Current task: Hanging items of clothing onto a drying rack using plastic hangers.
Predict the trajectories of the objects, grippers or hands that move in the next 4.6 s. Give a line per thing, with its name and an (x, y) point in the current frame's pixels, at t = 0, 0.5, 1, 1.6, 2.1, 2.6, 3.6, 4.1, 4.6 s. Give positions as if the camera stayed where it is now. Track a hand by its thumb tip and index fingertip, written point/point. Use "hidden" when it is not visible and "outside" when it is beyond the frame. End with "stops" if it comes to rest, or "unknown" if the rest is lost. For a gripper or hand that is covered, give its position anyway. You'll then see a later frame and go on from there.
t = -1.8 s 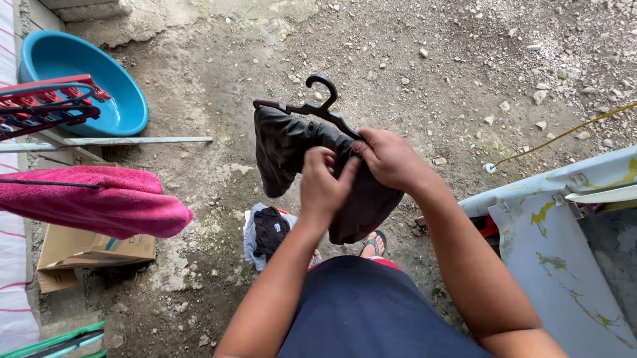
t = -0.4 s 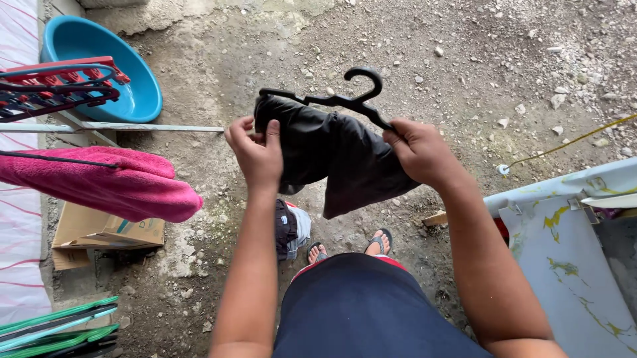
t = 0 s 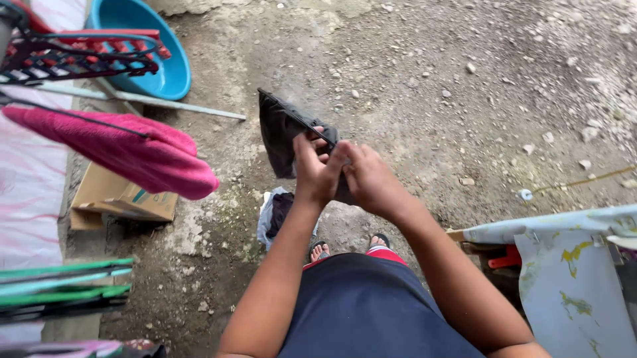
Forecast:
black plastic hanger: (311, 129) (284, 135) (253, 207) (265, 248) (248, 237) (266, 218) (248, 301) outside outside
dark grey shorts: (291, 139) (311, 170) (308, 223) (284, 274) (273, 285) (303, 251) (297, 311) outside (296, 353)
left hand: (345, 143)/(323, 130) (290, 158)/(298, 154) (266, 232)/(279, 217) (291, 260)/(282, 239) (319, 238)/(308, 242) (344, 246)/(341, 241) (276, 344)/(292, 349) (290, 299)/(281, 318) (337, 313)/(346, 326)
right hand: (346, 170)/(344, 150) (339, 165)/(329, 165) (310, 158)/(314, 146) (332, 266)/(314, 260) (314, 242)/(318, 235) (327, 245)/(333, 221) (280, 280)/(286, 257) outside/(263, 331) (237, 340)/(240, 327)

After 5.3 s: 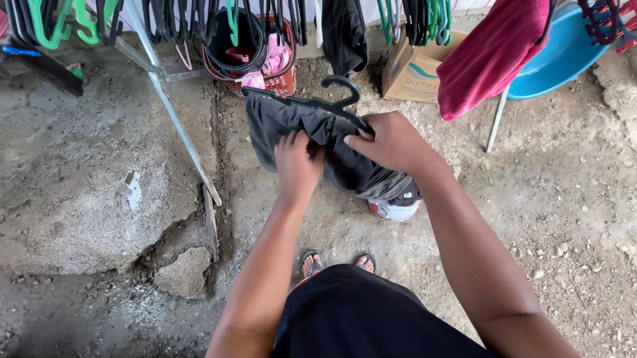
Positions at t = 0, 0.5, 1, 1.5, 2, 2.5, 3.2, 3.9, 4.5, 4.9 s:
black plastic hanger: (328, 107) (327, 107) (304, 120) (313, 115) (311, 116) (318, 117) (320, 149) (315, 128) (349, 120) (331, 116)
dark grey shorts: (330, 149) (327, 169) (306, 171) (309, 165) (320, 175) (314, 165) (314, 169) (313, 185) (312, 177) (318, 166)
left hand: (322, 148)/(310, 142) (325, 184)/(317, 190) (333, 159)/(322, 162) (347, 184)/(345, 179) (287, 112)/(287, 124) (302, 127)/(286, 129) (322, 138)/(326, 140) (294, 145)/(288, 150) (258, 149)/(256, 149) (275, 143)/(261, 140)
right hand: (349, 143)/(373, 141) (342, 127)/(362, 133) (319, 146)/(338, 152) (331, 163)/(332, 147) (324, 162)/(327, 145) (335, 155)/(334, 149) (311, 187)/(310, 162) (336, 139)/(352, 135) (367, 154)/(377, 141) (358, 151)/(366, 142)

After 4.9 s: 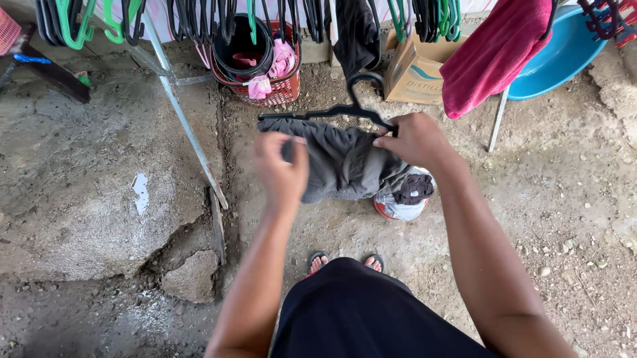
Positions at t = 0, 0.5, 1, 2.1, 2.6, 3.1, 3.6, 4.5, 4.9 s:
black plastic hanger: (350, 111) (339, 122) (340, 116) (304, 134) (270, 118) (260, 114) (266, 128) (274, 133) (277, 127)
dark grey shorts: (338, 161) (336, 173) (343, 181) (277, 136) (301, 136) (305, 151) (287, 183) (292, 175) (291, 170)
left hand: (300, 138)/(286, 136) (345, 147)/(350, 137) (328, 130)/(315, 143) (320, 148)/(315, 138) (274, 140)/(280, 131) (264, 136)/(270, 138) (263, 148)/(268, 154) (271, 152)/(277, 161) (278, 147)/(286, 149)
right hand: (378, 144)/(384, 136) (368, 153)/(371, 136) (371, 156)/(383, 149) (325, 182)/(327, 172) (308, 157)/(309, 145) (304, 182)/(309, 179) (340, 122)/(340, 116) (328, 126)/(336, 129) (285, 168)/(299, 162)

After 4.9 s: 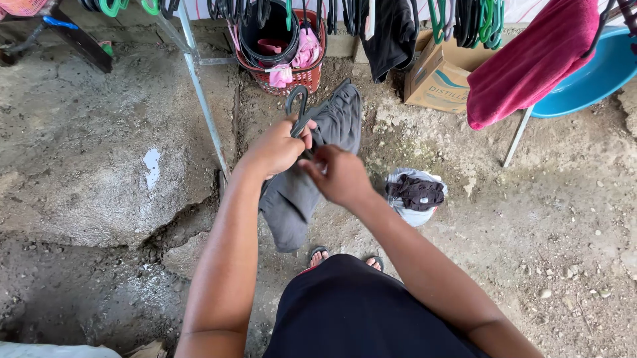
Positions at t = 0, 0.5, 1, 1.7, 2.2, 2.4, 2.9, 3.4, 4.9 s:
black plastic hanger: (301, 124) (297, 121) (322, 125) (328, 149) (338, 123) (344, 121) (355, 101) (351, 84) (325, 147)
dark grey shorts: (309, 169) (321, 155) (313, 172) (336, 187) (345, 182) (341, 179) (336, 172) (343, 166) (353, 195)
left hand: (298, 144)/(306, 147) (302, 143)/(314, 127) (331, 149)/(323, 132) (326, 139)/(329, 139) (318, 161)/(309, 147) (300, 147)/(274, 118) (287, 120)/(272, 136) (278, 114)/(263, 127) (309, 183)/(326, 184)
right hand: (303, 166)/(317, 161) (298, 188)/(305, 189) (343, 159)/(344, 155) (368, 158)/(354, 151) (377, 151)/(372, 149) (388, 152)/(373, 150) (404, 141)/(441, 135) (421, 123)/(428, 122) (409, 137)/(416, 135)

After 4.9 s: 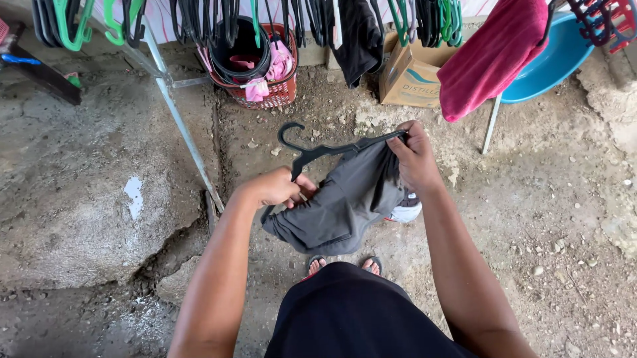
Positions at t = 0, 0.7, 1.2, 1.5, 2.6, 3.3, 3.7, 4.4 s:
black plastic hanger: (311, 155) (296, 141) (337, 117) (337, 106) (398, 84) (457, 101) (472, 87) (482, 70)
dark grey shorts: (343, 199) (311, 174) (321, 159) (353, 190) (366, 148) (458, 185) (482, 152) (483, 133)
teal plastic hanger: (401, 22) (401, 22) (401, 22) (401, 22) (401, 22) (401, 22) (401, 22) outside
left hand: (298, 192)/(315, 191) (293, 152)/(302, 158) (344, 148)/(342, 147) (319, 135)/(278, 106) (332, 162)/(306, 141) (422, 117)/(410, 99) (451, 49)/(433, 21) (469, 32)/outside
right hand: (391, 137)/(397, 134) (355, 167)/(355, 156) (331, 182)/(332, 165) (375, 160)/(373, 154) (429, 145)/(430, 143) (494, 150)/(491, 146) (505, 133)/(500, 124) (518, 119)/(515, 109)

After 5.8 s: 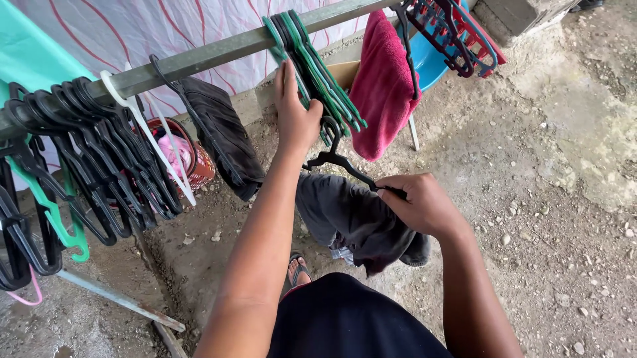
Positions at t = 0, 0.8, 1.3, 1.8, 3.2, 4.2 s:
black plastic hanger: (331, 158) (267, 93) (241, 70) (241, 77) (244, 81) (247, 78)
dark grey shorts: (358, 219) (289, 158) (251, 128) (237, 93) (263, 129) (266, 131)
bunch of green and black hangers: (320, 78) (331, 70) stops
left hand: (312, 99)/(287, 59) (264, 105)/(253, 90) (266, 118)/(250, 103) (279, 139)/(244, 110) (218, 53)/(216, 66) (236, 68)/(231, 68)
right hand: (385, 196)/(378, 184) (303, 137)/(303, 128) (264, 116)/(268, 106) (261, 122)/(264, 127) (262, 128)/(282, 133) (261, 121)/(269, 131)

